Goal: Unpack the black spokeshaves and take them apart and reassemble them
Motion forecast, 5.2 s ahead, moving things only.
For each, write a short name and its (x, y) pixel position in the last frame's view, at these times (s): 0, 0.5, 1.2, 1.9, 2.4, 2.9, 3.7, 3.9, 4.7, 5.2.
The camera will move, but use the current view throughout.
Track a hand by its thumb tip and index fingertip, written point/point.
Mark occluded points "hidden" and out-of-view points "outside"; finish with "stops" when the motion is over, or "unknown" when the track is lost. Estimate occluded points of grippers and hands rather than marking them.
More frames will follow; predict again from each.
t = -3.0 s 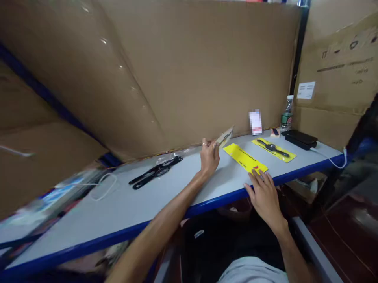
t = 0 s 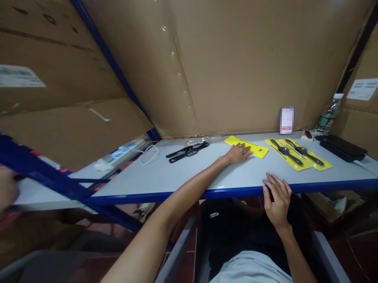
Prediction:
yellow backing card: (246, 147) (246, 147) (266, 156) (271, 165) (270, 159) stops
yellow backing card: (245, 148) (245, 148) (265, 158) (270, 166) (265, 161) stops
clear plastic blister shell: (196, 142) (196, 142) (196, 142) (196, 142) (196, 142) (206, 139) (244, 146) (244, 146) (245, 151) (240, 152)
clear plastic blister shell: (210, 139) (210, 139) (210, 139) (210, 139) (210, 139) (213, 137) (244, 139) (246, 133) (232, 138) (232, 138)
left hand: (253, 152)/(251, 148) (256, 153)/(258, 150) (274, 174)/(277, 173) (255, 152)/(259, 149) (251, 148)/(255, 142) (219, 137)/(211, 132) (236, 149)/(246, 140) (237, 143)/(241, 134) (242, 156)/(252, 154) (247, 156)/(252, 152)
right hand: (266, 187)/(262, 181) (266, 187)/(261, 182) (273, 189)/(268, 182) (277, 188)/(277, 187) (280, 179)/(280, 180) (278, 181)/(277, 176) stops

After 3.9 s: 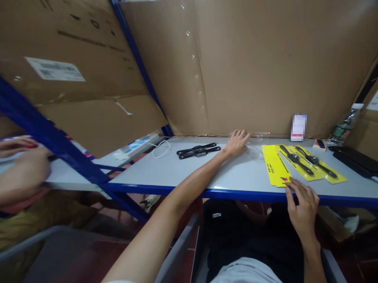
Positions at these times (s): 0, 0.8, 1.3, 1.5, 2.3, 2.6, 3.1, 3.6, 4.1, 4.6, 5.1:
black spokeshave: (201, 153) (201, 153) (201, 153) (201, 153) (201, 153) (201, 153) (190, 157) (227, 161) (236, 158) (235, 157) (232, 157)
clear plastic blister shell: (254, 150) (254, 155) (249, 156) (245, 155) (222, 147) (203, 151) (192, 155) (228, 159) (237, 158) (235, 156) (233, 156)
clear plastic blister shell: (256, 137) (242, 141) stops
left hand: (246, 147)/(251, 137) (250, 160)/(260, 159) (255, 160)/(260, 157) (258, 159)/(259, 156) (228, 144)/(230, 138) (212, 154)/(210, 147) (203, 156)/(198, 152) (228, 163)/(230, 155) (237, 162)/(234, 156) (240, 160)/(237, 153) (238, 160)/(236, 149)

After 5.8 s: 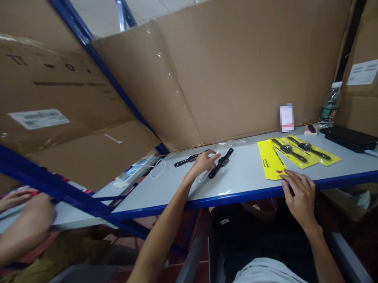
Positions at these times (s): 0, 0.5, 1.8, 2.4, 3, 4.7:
black spokeshave: (222, 163) (230, 163) (224, 162) (224, 163) (225, 162) (224, 165)
clear plastic blister shell: (213, 164) (228, 159) (224, 160) (208, 156) (209, 159) (206, 161)
left hand: (221, 153)/(218, 154) (231, 162)/(233, 154) (231, 164)/(226, 160) (214, 156)/(210, 152) (219, 158)/(221, 154) (213, 154)/(206, 162)

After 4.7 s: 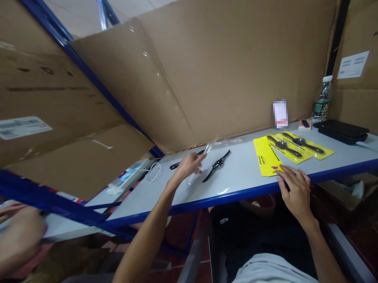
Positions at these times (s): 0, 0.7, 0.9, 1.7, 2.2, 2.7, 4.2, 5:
black spokeshave: (218, 164) (218, 164) (218, 166) (229, 162) (226, 156) (218, 171) (213, 171) (221, 173)
clear plastic blister shell: (201, 162) (202, 146) (198, 151) (201, 175) (218, 178) (224, 183) (210, 176) (223, 181)
left hand: (208, 154)/(202, 163) (197, 143)/(208, 150) (196, 144)/(208, 147) (194, 161)/(207, 164) (206, 165)/(218, 165) (211, 168)/(217, 165) (221, 176)/(211, 169) (227, 179)/(220, 162)
right hand: (279, 178)/(274, 172) (258, 178)/(255, 178) (228, 177)/(233, 174) (238, 166)/(239, 167) (245, 158)/(243, 166) (233, 172)/(230, 172) (224, 188)/(224, 179) (219, 153)/(222, 151)

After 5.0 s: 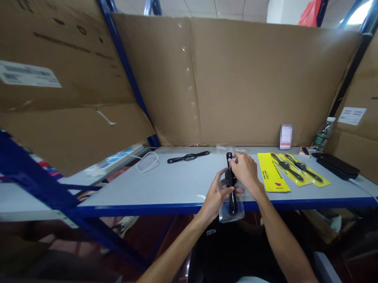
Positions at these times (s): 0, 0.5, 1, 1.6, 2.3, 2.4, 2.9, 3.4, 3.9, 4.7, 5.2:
yellow backing card: (272, 172) (272, 172) (272, 172) (272, 172) (272, 172) (272, 172) (272, 172) (272, 169) (270, 168) (287, 160) (268, 184)
black spokeshave: (230, 179) (233, 180) (246, 166) (241, 160) (226, 175) (225, 175) (227, 178) (235, 174) stops
clear plastic blister shell: (230, 187) (229, 188) (227, 182) (225, 181) (224, 183) (224, 183) (226, 186) (234, 181) (233, 180) (232, 180) (229, 180)
left hand: (237, 187)/(229, 168) (236, 189)/(233, 170) (227, 173)/(230, 168) (228, 177)/(223, 172) (224, 172)/(224, 170) (227, 176)/(224, 169) (228, 178)/(226, 170) (228, 166)/(231, 164) (224, 166)/(228, 162) (225, 167)/(231, 163) (228, 168)/(233, 162)
right hand: (230, 159)/(231, 158) (229, 156)/(232, 157) (258, 146)/(261, 147) (263, 157)/(267, 164) (225, 187)/(228, 195) (227, 186)/(229, 196) (281, 180)/(287, 177) (276, 183)/(281, 168) (283, 175)/(280, 170) (306, 180)/(300, 182) (282, 209)/(281, 220)

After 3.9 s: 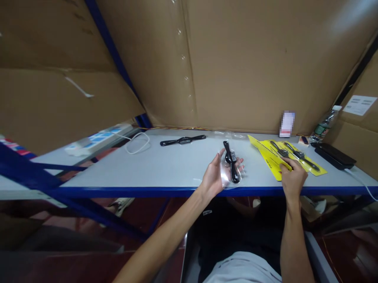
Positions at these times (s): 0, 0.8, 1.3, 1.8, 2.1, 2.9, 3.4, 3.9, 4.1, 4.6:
yellow backing card: (270, 156) (293, 148) (270, 172) (267, 181) (264, 186) (262, 182) (269, 180) (268, 182) (281, 172) (299, 174)
black spokeshave: (231, 160) (233, 161) (232, 161) (231, 163) (228, 159) (222, 162) (221, 165) (223, 163) (228, 160) (223, 157)
clear plastic blister shell: (231, 166) (230, 166) (227, 167) (228, 169) (223, 165) (218, 165) (216, 167) (219, 166) (225, 162) (222, 158)
left hand: (222, 152)/(226, 147) (223, 153)/(229, 149) (226, 154)/(231, 148) (230, 154)/(233, 151) (223, 151)/(231, 152) (225, 155)/(229, 155) (223, 156)/(230, 155) (224, 160)/(227, 157) (226, 159)/(231, 155) (227, 160)/(221, 161)
right hand: (282, 164)/(279, 158) (309, 170)/(301, 171) (281, 197)/(279, 207) unknown

